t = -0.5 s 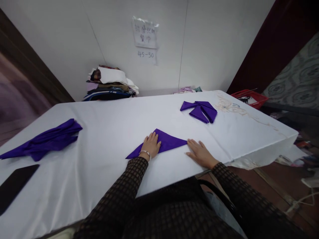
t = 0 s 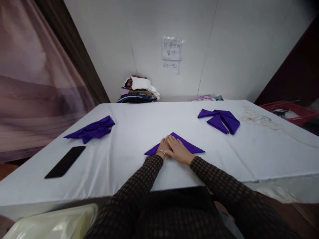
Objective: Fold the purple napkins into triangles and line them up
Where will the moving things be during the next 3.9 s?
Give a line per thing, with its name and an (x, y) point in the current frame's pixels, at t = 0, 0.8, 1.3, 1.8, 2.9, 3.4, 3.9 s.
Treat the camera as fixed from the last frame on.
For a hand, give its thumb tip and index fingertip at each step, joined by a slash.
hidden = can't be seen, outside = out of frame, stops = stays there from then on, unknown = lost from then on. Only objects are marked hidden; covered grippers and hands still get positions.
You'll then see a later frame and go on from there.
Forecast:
purple napkin: (176, 146) (176, 146) (176, 146) (176, 146) (174, 149) (175, 155) (178, 158)
left hand: (174, 148)/(175, 140) (147, 157)/(145, 154) (147, 159)/(148, 158) (143, 156)/(147, 155) (158, 163)/(162, 165) (166, 173)/(168, 172) (169, 153)/(170, 160)

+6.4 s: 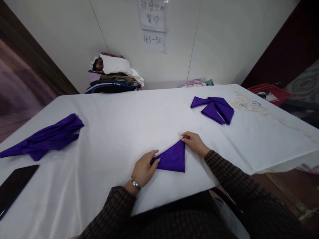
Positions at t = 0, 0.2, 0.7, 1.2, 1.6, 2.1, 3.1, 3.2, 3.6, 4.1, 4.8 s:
left hand: (158, 159)/(159, 151) (157, 159)/(158, 151) (154, 157)/(154, 153) (150, 167)/(148, 163) (149, 167)/(149, 165) (151, 168)/(152, 171) (157, 169)/(155, 168) (158, 168)/(156, 165) (157, 165)/(156, 169) (157, 166)/(154, 171) (149, 160)/(147, 163)

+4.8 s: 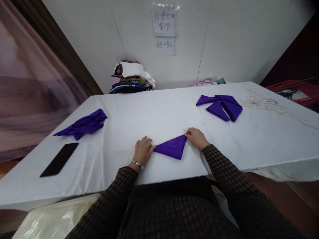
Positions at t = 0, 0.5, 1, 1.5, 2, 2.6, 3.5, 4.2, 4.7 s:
left hand: (154, 147)/(153, 150) (178, 153)/(178, 141) (180, 157)/(180, 143) (179, 157)/(181, 147) (176, 156)/(180, 146) (180, 158)/(182, 147) (161, 153)/(160, 144) (152, 152)/(152, 152) (147, 151)/(150, 151)
right hand: (186, 134)/(187, 135) (185, 134)/(187, 135) (187, 133)/(187, 134) (188, 131)/(187, 132) (161, 150)/(161, 139) (177, 133)/(178, 125) (167, 148)/(167, 137) stops

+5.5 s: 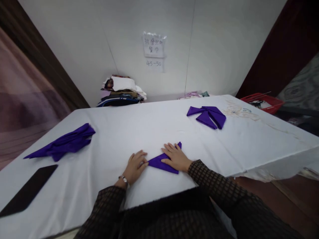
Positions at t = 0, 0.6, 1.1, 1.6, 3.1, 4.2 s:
left hand: (146, 163)/(146, 165) (143, 161)/(143, 164) (152, 162)/(151, 162) (152, 161)/(150, 163) (175, 176)/(170, 158) (163, 163)/(168, 155)
right hand: (162, 162)/(161, 149) (162, 162)/(162, 150) (162, 162)/(162, 150) (162, 162)/(162, 150) (175, 148)/(174, 141) (181, 146)/(176, 146)

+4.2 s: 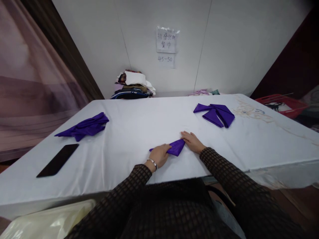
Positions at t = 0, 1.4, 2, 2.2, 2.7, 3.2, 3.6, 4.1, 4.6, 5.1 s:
purple napkin: (172, 148) (170, 144) (171, 143) (171, 144) (169, 144) (168, 146) stops
left hand: (167, 153)/(172, 146) (163, 143)/(160, 139) (159, 145)/(160, 139) (162, 143)/(160, 139) (163, 143)/(160, 140) (151, 150)/(150, 149) (152, 157)/(152, 153) (151, 155)/(152, 153) (149, 156)/(152, 154) (147, 155)/(148, 154)
right hand: (185, 140)/(180, 139) (187, 146)/(191, 149) (157, 163)/(156, 145) (162, 159)/(162, 143) unknown

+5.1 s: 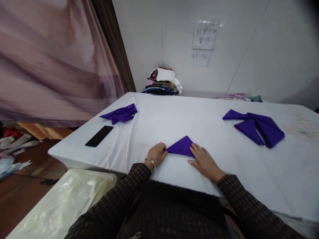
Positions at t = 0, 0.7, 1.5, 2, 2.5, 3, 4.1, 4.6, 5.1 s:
left hand: (165, 151)/(166, 151) (165, 155)/(167, 151) (164, 151)/(166, 152) (162, 152)/(166, 151) (193, 152)/(191, 141) (193, 153)/(189, 140) (186, 140)/(190, 137) (187, 141)/(189, 139) (186, 136)/(192, 134)
right hand: (189, 161)/(189, 148) (189, 161)/(189, 148) (189, 161)/(188, 148) (188, 161)/(187, 148) (188, 162)/(188, 149) (189, 163)/(189, 150) (203, 154)/(201, 152) (203, 156)/(203, 155) (204, 156)/(203, 156)

